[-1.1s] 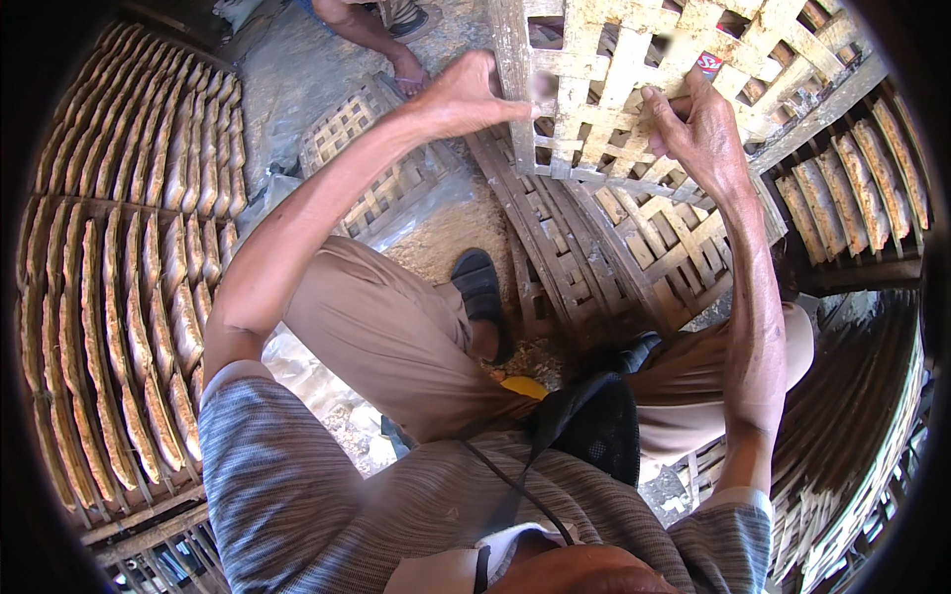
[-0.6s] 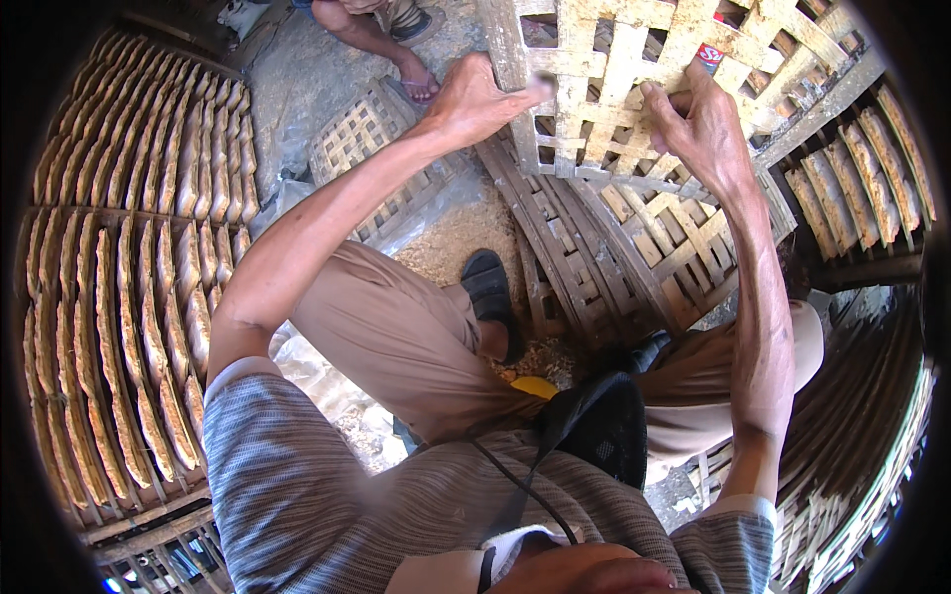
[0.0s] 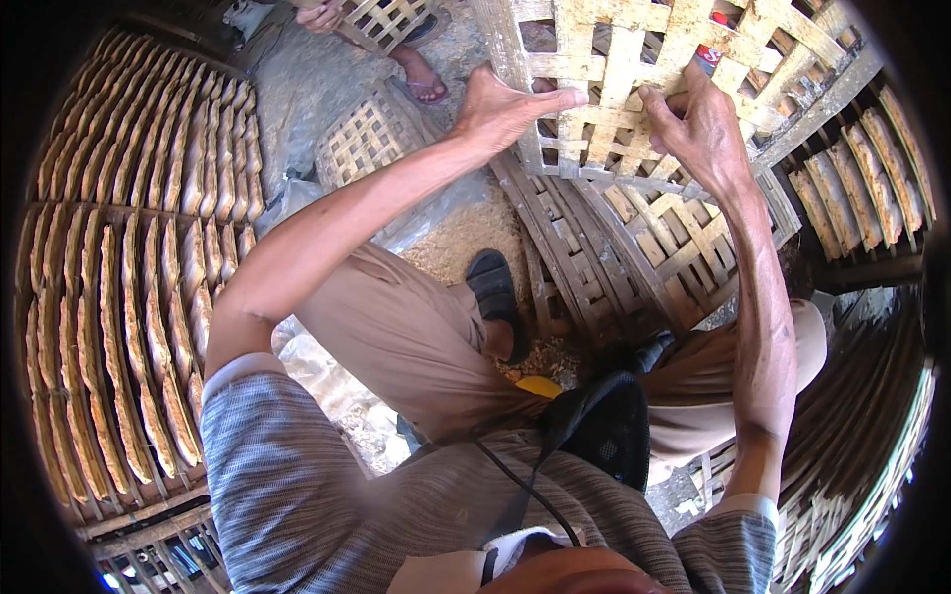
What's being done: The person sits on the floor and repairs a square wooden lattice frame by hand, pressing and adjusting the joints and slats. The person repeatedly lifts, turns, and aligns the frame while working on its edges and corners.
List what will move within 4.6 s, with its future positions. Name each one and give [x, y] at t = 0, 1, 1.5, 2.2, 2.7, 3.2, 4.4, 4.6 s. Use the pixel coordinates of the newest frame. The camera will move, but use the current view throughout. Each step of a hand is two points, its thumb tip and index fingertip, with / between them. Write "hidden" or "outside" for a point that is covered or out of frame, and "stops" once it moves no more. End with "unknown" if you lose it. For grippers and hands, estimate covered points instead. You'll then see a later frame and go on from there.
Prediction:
square woven bamboo lattice frame: [676, 74] [666, 91] outside outside outside outside outside outside
left hand: [580, 107]/[553, 90] [546, 99]/[524, 91] [545, 99]/[528, 91] [564, 95]/[542, 80] [542, 94]/[523, 83] [548, 96]/[522, 96] [554, 109]/[557, 70] [553, 111]/[556, 54]
right hand: [646, 91]/[664, 92] [648, 93]/[669, 99] [651, 93]/[675, 89] [659, 96]/[683, 98] [650, 96]/[671, 88] [654, 99]/[681, 90] [652, 106]/[679, 100] [656, 110]/[681, 99]

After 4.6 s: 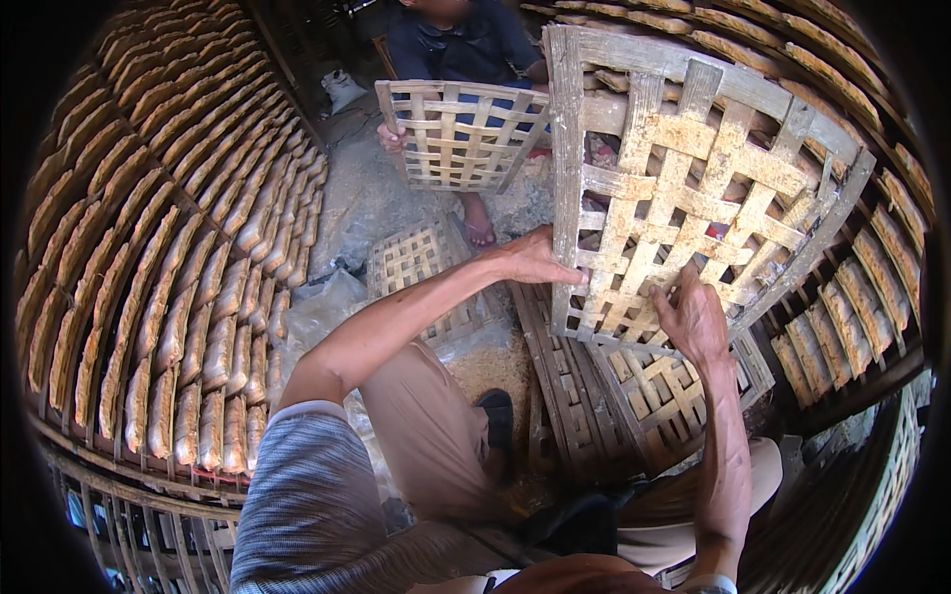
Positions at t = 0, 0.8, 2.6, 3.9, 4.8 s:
square woven bamboo lattice frame: [691, 190] [689, 188] [679, 232] [660, 229] [668, 232]
left hand: [588, 286]/[598, 241] [590, 278]/[591, 260] [575, 276]/[566, 264] [588, 261]/[583, 253] [585, 260]/[579, 258]
right hand: [661, 294]/[682, 285] [661, 290]/[682, 286] [655, 288]/[677, 282] [691, 284]/[700, 282] [774, 281]/[781, 272]

